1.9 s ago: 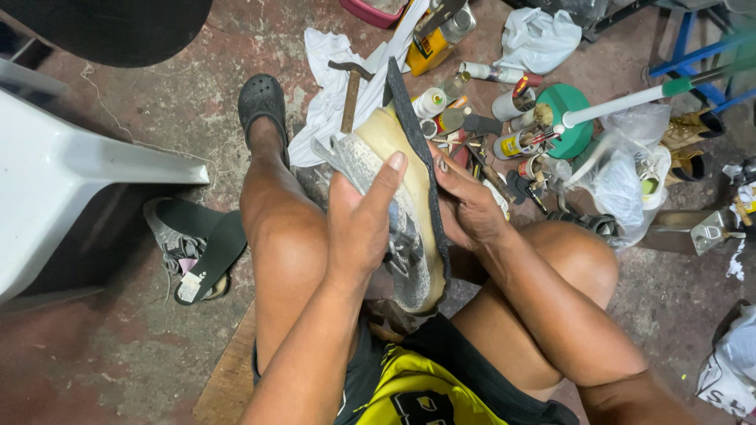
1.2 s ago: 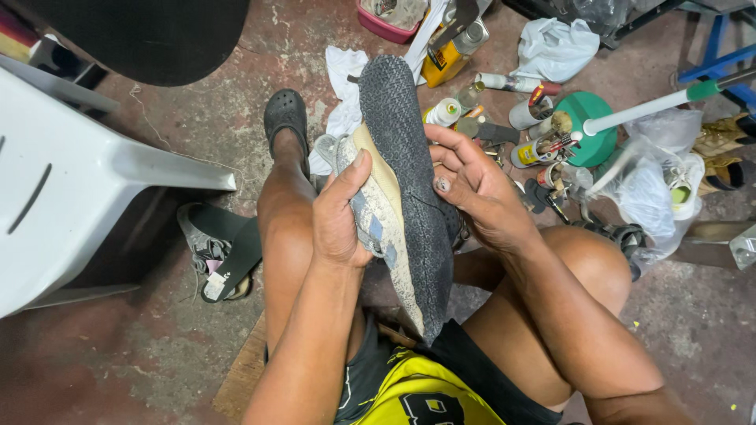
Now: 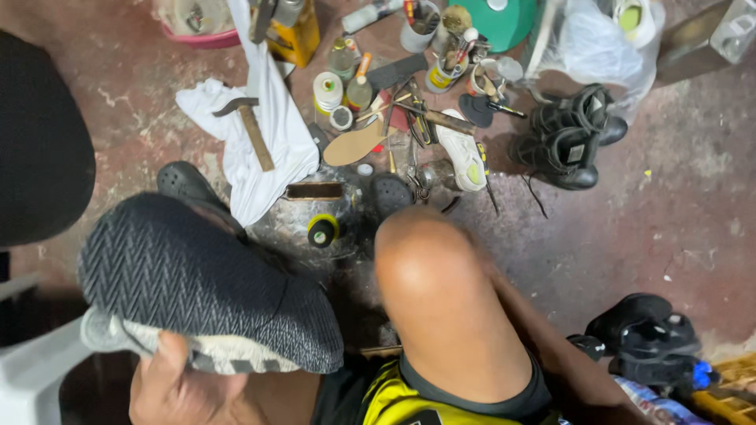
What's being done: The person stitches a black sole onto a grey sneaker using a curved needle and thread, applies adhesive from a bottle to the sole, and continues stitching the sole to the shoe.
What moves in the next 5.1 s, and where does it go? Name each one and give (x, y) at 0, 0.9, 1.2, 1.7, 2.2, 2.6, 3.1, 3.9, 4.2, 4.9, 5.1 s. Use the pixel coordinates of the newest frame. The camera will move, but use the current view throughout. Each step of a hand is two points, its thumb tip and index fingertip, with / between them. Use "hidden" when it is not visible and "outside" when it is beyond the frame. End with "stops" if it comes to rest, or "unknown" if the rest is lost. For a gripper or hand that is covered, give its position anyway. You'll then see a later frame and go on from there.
grey sneaker with black sole: (210, 293) (247, 255) (264, 279) (315, 357) (312, 364) (315, 352) (313, 353) (302, 357) stops
wooden-handled stitching awl: hidden (385, 160) (405, 177) (503, 220) (394, 345) (394, 351) (379, 364) (356, 360) (345, 358) (367, 357) (370, 354)
left hand: (167, 331)/(184, 275) (197, 260)/(212, 219) (202, 274)/(226, 228) (247, 337)/(276, 295) (268, 346)/(279, 309) (275, 340)/(284, 303) (272, 345)/(284, 306) (309, 364)/(311, 339) (308, 365)/(307, 344) stops
right hand: (431, 219)/(426, 216) (379, 164)/(394, 154) (398, 167)/(393, 170) (501, 222)/(480, 223) (381, 345)/(360, 330) (377, 353)/(353, 340) (376, 361)/(343, 353) (383, 367)/(347, 353) (387, 373)/(347, 355) (383, 358)/(333, 352) (387, 359)/(339, 349)

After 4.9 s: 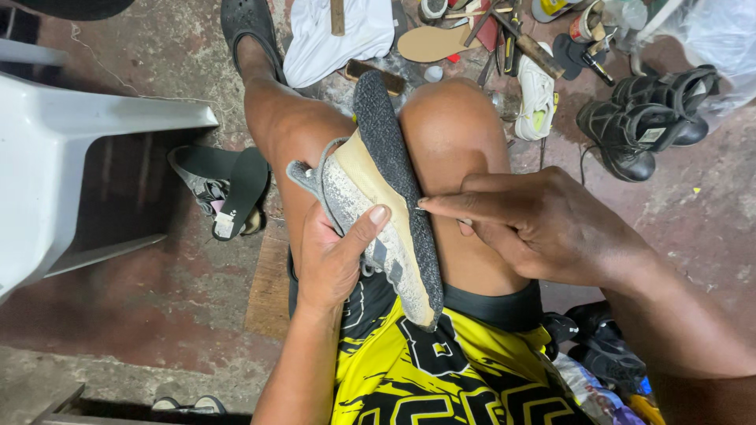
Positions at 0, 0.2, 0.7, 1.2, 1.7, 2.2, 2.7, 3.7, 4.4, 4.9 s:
grey sneaker with black sole: (382, 201) (381, 202) (378, 201) (378, 202) (379, 201) (373, 200) (389, 206) (393, 212) (399, 215) (393, 209)
wooden-handled stitching awl: (455, 217) (457, 217) (439, 210) (467, 202) (428, 199) (420, 197) (476, 187) (444, 204) (438, 205) (462, 185)
left hand: (382, 212)/(384, 192) (381, 212)/(383, 190) (392, 214)/(392, 203) (389, 215)/(380, 196) (394, 215)/(390, 206) (390, 214)/(387, 205) (342, 220)/(346, 230) (364, 215)/(380, 220) (359, 227)/(356, 239) (358, 215)/(360, 221)
right hand: (467, 226)/(425, 199) (469, 230)/(429, 201) (463, 225)/(436, 198) (475, 215)/(436, 194) (463, 222)/(435, 199) (443, 214)/(435, 200) (455, 203)/(452, 186) (446, 217)/(449, 204) (447, 215)/(457, 200) (440, 205)/(500, 191)

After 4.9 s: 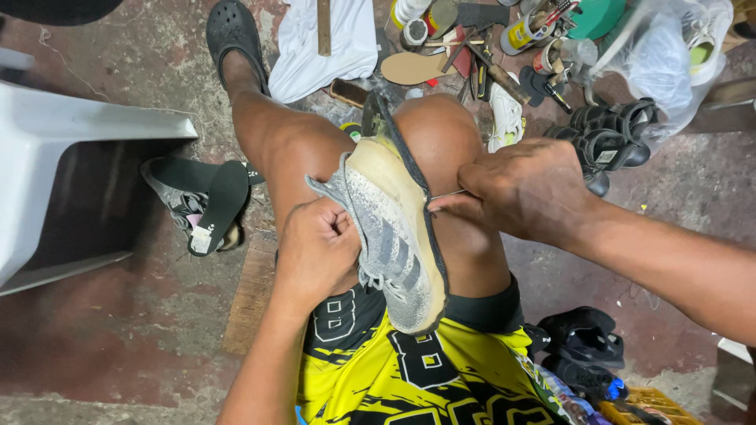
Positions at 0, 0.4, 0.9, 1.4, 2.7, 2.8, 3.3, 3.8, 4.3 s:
grey sneaker with black sole: (390, 215) (387, 213) (411, 211) (406, 207) (404, 190) (400, 190) (384, 197) (376, 209) (381, 198)
wooden-handled stitching awl: (458, 192) (454, 195) (454, 203) (502, 207) (458, 210) (466, 218) (447, 230) (446, 222) (509, 247)
dark stitching thread: hidden hidden hidden (451, 203) (418, 210) (414, 214) (389, 220) (380, 227) (458, 233)
left hand: (355, 221)/(356, 227) (348, 209)/(347, 210) (443, 207)/(442, 188) (434, 213)/(431, 186) (411, 220)/(409, 199) (406, 222)/(405, 196) (363, 221)/(377, 192) (351, 227)/(360, 201) (398, 235)/(423, 192)
right hand: (437, 212)/(494, 199) (444, 210)/(481, 201) (496, 241)/(464, 192) (523, 223)/(494, 214) (435, 217)/(439, 205) (440, 227)/(444, 220) (430, 233)/(427, 213) (426, 232)/(429, 226) (500, 249)/(495, 247)

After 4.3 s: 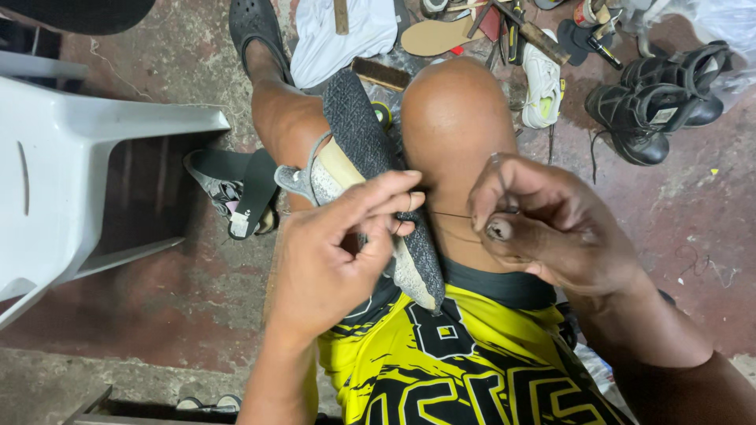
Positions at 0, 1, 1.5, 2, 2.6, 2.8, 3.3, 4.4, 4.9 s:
grey sneaker with black sole: (364, 183) (392, 185) (390, 173) (388, 171) (386, 167) (392, 184) (387, 193) (381, 187) (379, 194)
wooden-handled stitching awl: (501, 228) (510, 145) (605, 105) (446, 207) (439, 204) (486, 189) (456, 200) (449, 187) (488, 200)
dark stitching thread: (446, 215) (454, 157) (467, 119) (463, 113) (432, 199) (447, 173) (440, 180) (314, 205) (293, 199)
left hand: (386, 219)/(407, 173) (410, 218)/(418, 144) (427, 237)/(419, 165) (442, 245)/(435, 173) (430, 242)/(424, 174) (344, 223)/(347, 195) (344, 212)/(341, 214) (287, 202)/(273, 201) (351, 219)/(343, 215)
right hand: (490, 230)/(487, 228) (486, 140)/(495, 132) (600, 123)/(591, 97) (450, 201)/(441, 173) (447, 196)/(435, 163) (473, 188)/(451, 155) (401, 220)/(419, 144) (399, 209)/(408, 139) (455, 234)/(452, 126)

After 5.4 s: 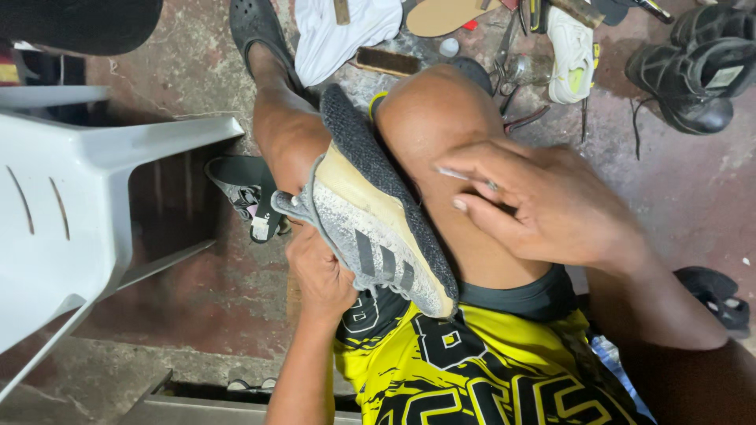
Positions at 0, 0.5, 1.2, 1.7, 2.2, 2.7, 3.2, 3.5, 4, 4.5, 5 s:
wooden-handled stitching awl: (487, 185) (465, 204) (477, 183) (471, 165) (465, 148) (712, 69) (470, 219) (475, 219) (438, 207) (423, 200) (434, 196)
dark stitching thread: hidden hidden hidden (436, 158) (399, 192) (470, 206) stops
left hand: (358, 235)/(356, 225) (341, 236)/(334, 241) (368, 236)/(376, 224) (368, 235)/(363, 248) (363, 208)/(363, 190) (347, 206)/(356, 187) (353, 210)/(363, 193) (353, 211)/(364, 195) (363, 214)/(369, 196) (369, 211)/(369, 197) (373, 213)/(370, 193)
right hand: (459, 205)/(433, 164) (439, 222)/(447, 215) (462, 179)/(474, 203) (374, 204)/(404, 214) (453, 118)/(442, 141) (696, 71)/(649, 89) (440, 218)/(410, 197) (443, 215)/(411, 197) (461, 222)/(419, 190) (476, 231)/(413, 192) (465, 207)/(434, 189)

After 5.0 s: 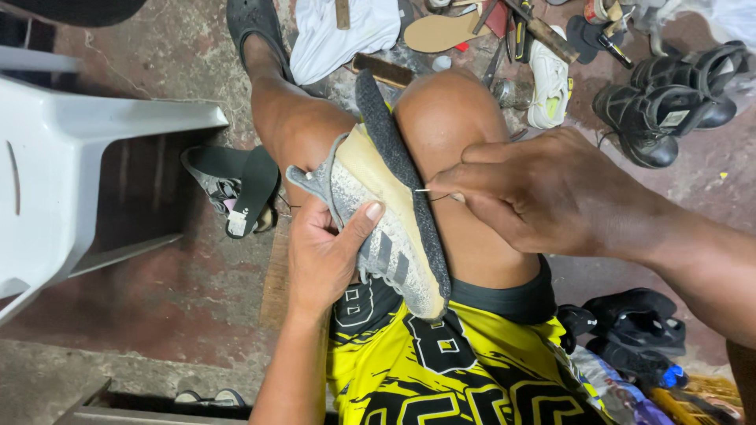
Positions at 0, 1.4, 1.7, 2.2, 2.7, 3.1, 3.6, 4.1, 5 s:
grey sneaker with black sole: (380, 198) (381, 213) (396, 223) (422, 206) (436, 205) (412, 217) (391, 214) (383, 208) (382, 212)
wooden-handled stitching awl: (439, 192) (455, 190) (473, 188) (522, 180) (538, 182) (496, 212) (450, 213) (435, 206) (470, 185)
dark stitching thread: (442, 198) (306, 240) (277, 247) (275, 281) (358, 252) hidden hidden hidden (452, 193)
left hand: (377, 207)/(374, 189) (226, 247)/(225, 240) (363, 231)/(356, 220) (257, 259)/(256, 258) (334, 243)/(343, 243) (350, 220)/(361, 221) (362, 227)/(373, 227) (357, 229)/(371, 222) (360, 228)/(375, 220)
right hand: (468, 204)/(440, 186) (441, 199)/(441, 191) (450, 196)/(449, 188) (493, 184)/(490, 180) (506, 183)/(503, 175) (473, 216)/(470, 207) (453, 224)/(451, 210) (462, 234)/(448, 212) (439, 216)/(508, 189)

